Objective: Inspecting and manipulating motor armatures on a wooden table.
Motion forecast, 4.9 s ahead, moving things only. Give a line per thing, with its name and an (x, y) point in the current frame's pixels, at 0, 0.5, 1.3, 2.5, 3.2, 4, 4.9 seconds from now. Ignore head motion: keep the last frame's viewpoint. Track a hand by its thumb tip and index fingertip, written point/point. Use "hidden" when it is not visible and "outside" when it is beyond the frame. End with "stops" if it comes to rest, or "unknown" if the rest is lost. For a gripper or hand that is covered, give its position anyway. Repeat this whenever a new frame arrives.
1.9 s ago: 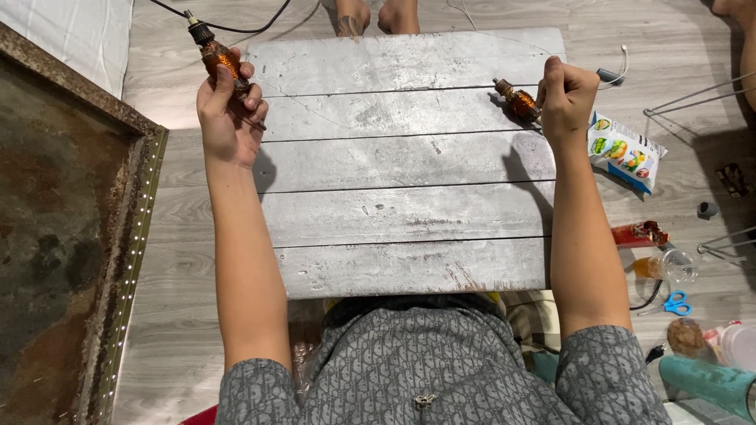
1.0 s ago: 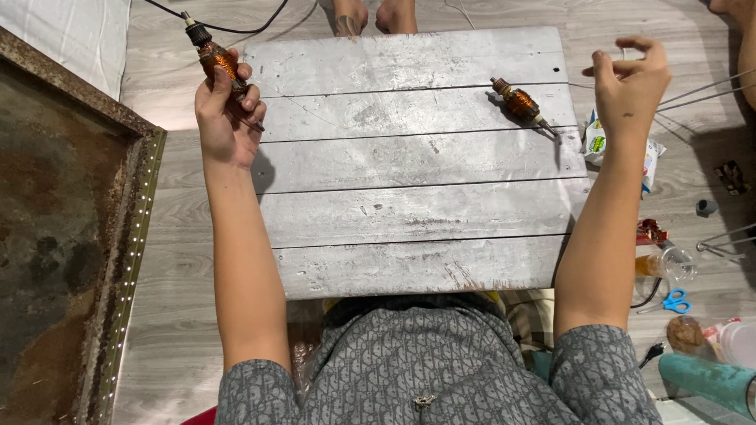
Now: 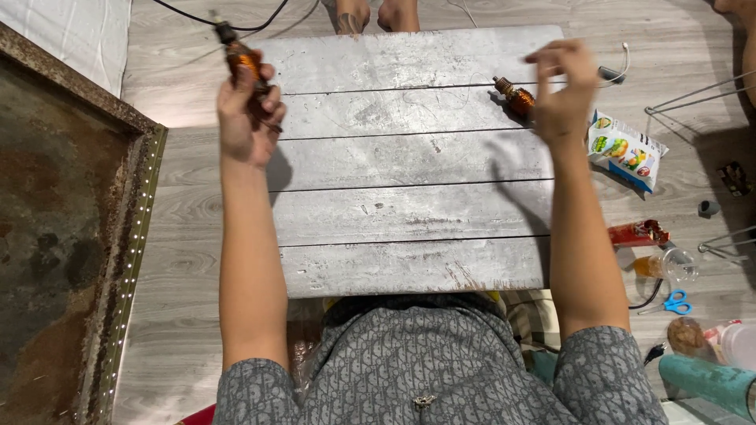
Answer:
copper-wound motor armature: (243, 66) (373, 106) (412, 189) (332, 106) (330, 115) stops
thin copper wire strand: hidden hidden hidden (386, 151) (376, 167) hidden hidden
left hand: (242, 70)/(257, 53) (385, 113)/(388, 102) (412, 211)/(416, 177) (329, 124)/(326, 98) (339, 130)/(322, 99) (391, 190)/(384, 168) (371, 183)/(372, 167)
right hand: (541, 56)/(526, 66) (400, 155)/(395, 158) (435, 152)/(427, 163) (436, 126)/(432, 125) (400, 144)/(387, 120) (410, 157)/(412, 153) (391, 164)/(396, 161)

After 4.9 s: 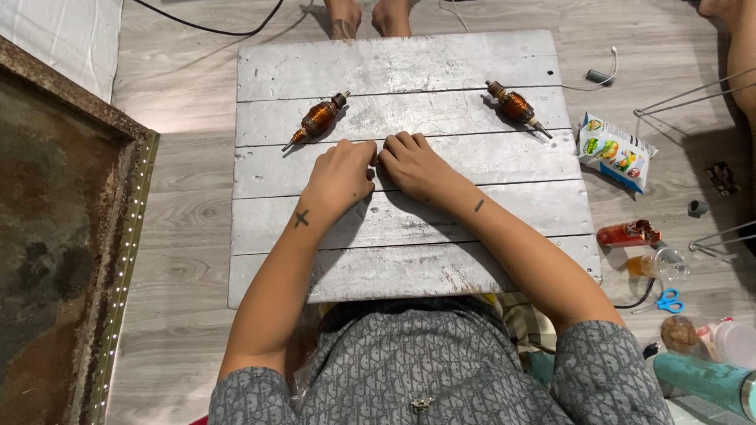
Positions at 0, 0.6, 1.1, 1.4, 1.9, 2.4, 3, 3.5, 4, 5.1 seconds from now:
thin copper wire strand: hidden hidden hidden hidden hidden hidden (395, 161) (401, 153) (404, 151) (405, 145)
left hand: (365, 183)/(366, 166) (362, 170)/(369, 126) (366, 163)/(370, 148) (365, 151)/(380, 137) (410, 214)/(392, 201) (376, 191)/(374, 177) (388, 170)/(398, 154) (389, 158)/(396, 147) (398, 154)/(403, 142) (400, 140)/(395, 144)
right hand: (385, 163)/(390, 160) (392, 160)/(392, 161) (387, 172)/(394, 163) (392, 163)/(398, 159) (413, 161)/(407, 161) (387, 197)/(389, 181) (399, 161)/(398, 164) (409, 150)/(409, 149) (411, 148)/(407, 150) (414, 145)/(413, 141)

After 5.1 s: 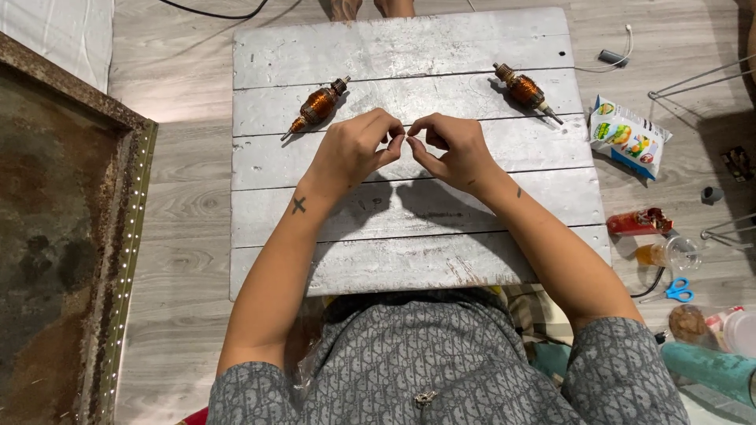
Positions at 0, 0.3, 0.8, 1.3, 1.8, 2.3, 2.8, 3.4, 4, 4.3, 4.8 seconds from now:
thin copper wire strand: (405, 135) (408, 133) (410, 138) (408, 136) (404, 132) (418, 129) (416, 121) (419, 119) (413, 124) (413, 128) (415, 121)
left hand: (400, 130)/(395, 134) (405, 133)/(395, 138) (405, 143)/(410, 155) (405, 135)/(408, 145) (397, 117)/(406, 132) (398, 126)/(410, 144) (403, 127)/(397, 101) (409, 117)/(415, 119) (413, 130)/(409, 141) (413, 140)/(408, 141) (408, 132)/(409, 126)
right hand: (414, 135)/(413, 131) (416, 132)/(412, 130) (421, 131)/(415, 132) (419, 133)/(411, 135) (416, 138)/(412, 141) (436, 125)/(418, 128) (438, 121)/(428, 122) (423, 118)/(424, 119) (421, 127)/(413, 124) (423, 127)/(414, 127) (427, 118)/(420, 118)

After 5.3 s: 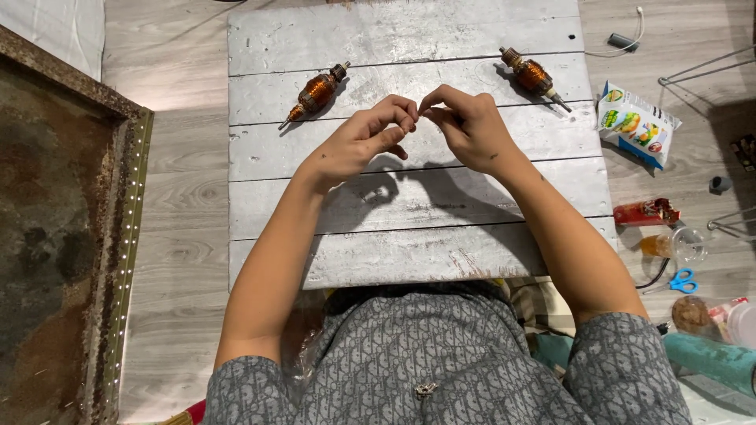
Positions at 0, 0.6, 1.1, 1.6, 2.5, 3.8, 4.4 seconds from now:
left hand: (404, 127)/(409, 139) (405, 119)/(406, 119) (408, 123)/(408, 122) (404, 115)/(405, 117) (414, 140)/(410, 140) (389, 102)/(392, 118) (408, 120)/(408, 118)
right hand: (433, 107)/(422, 110) (419, 119)/(416, 117) (414, 123)/(416, 122) (416, 121)/(414, 119) (427, 128)/(431, 126) (427, 133)/(441, 148) (428, 114)/(422, 111)

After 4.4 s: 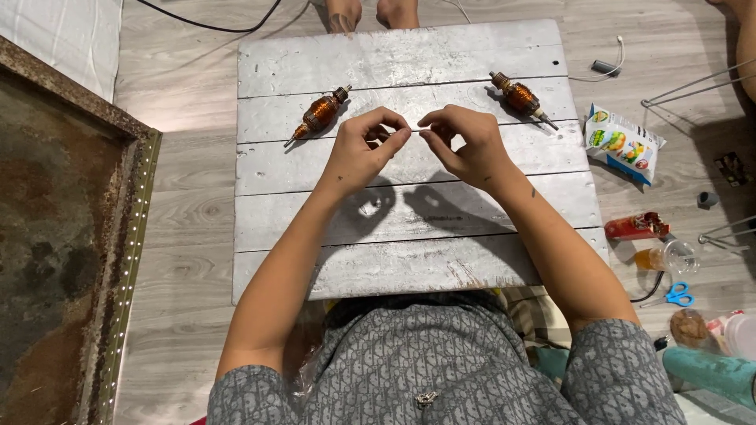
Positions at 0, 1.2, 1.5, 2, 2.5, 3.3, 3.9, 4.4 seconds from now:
left hand: (408, 131)/(408, 129) (407, 136)/(412, 122) (407, 128)/(414, 124) (411, 134)/(411, 141) (392, 128)/(409, 130) (410, 143)/(406, 148) (407, 145)/(412, 134) (416, 140)/(418, 139)
right hand: (426, 124)/(421, 122) (425, 136)/(423, 134) (428, 137)/(423, 136) (426, 135)/(421, 135) (424, 134)/(421, 135) (423, 141)/(421, 138) (428, 131)/(423, 131) (433, 124)/(426, 127)

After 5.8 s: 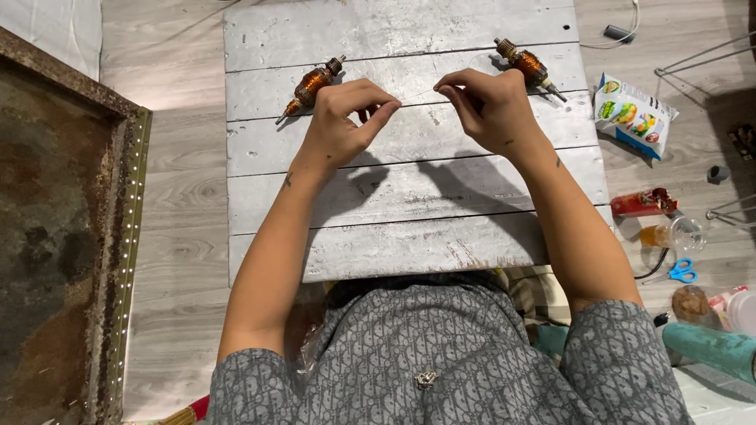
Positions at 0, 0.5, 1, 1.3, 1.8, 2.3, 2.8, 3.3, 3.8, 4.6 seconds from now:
copper-wound motor armature: (313, 86) (313, 86) (313, 86) (309, 83) (301, 80) (337, 102) (338, 106) (373, 143) (362, 143) (306, 96)
left hand: (396, 107)/(399, 107) (409, 115)/(409, 115) (327, 77)/(325, 55) (330, 103)/(304, 60) (321, 100)/(309, 66) (361, 125)/(362, 105) (362, 126)/(363, 106) (381, 162)/(382, 85) (389, 163)/(405, 108) (327, 115)/(326, 92)
right hand: (441, 89)/(440, 90) (418, 122)/(406, 86) (489, 91)/(490, 96) (500, 65)/(530, 74) (537, 111)/outside (395, 134)/(371, 105) (400, 130)/(385, 123) (403, 121)/(391, 125) (397, 131)/(392, 135) (407, 69)/(403, 72)

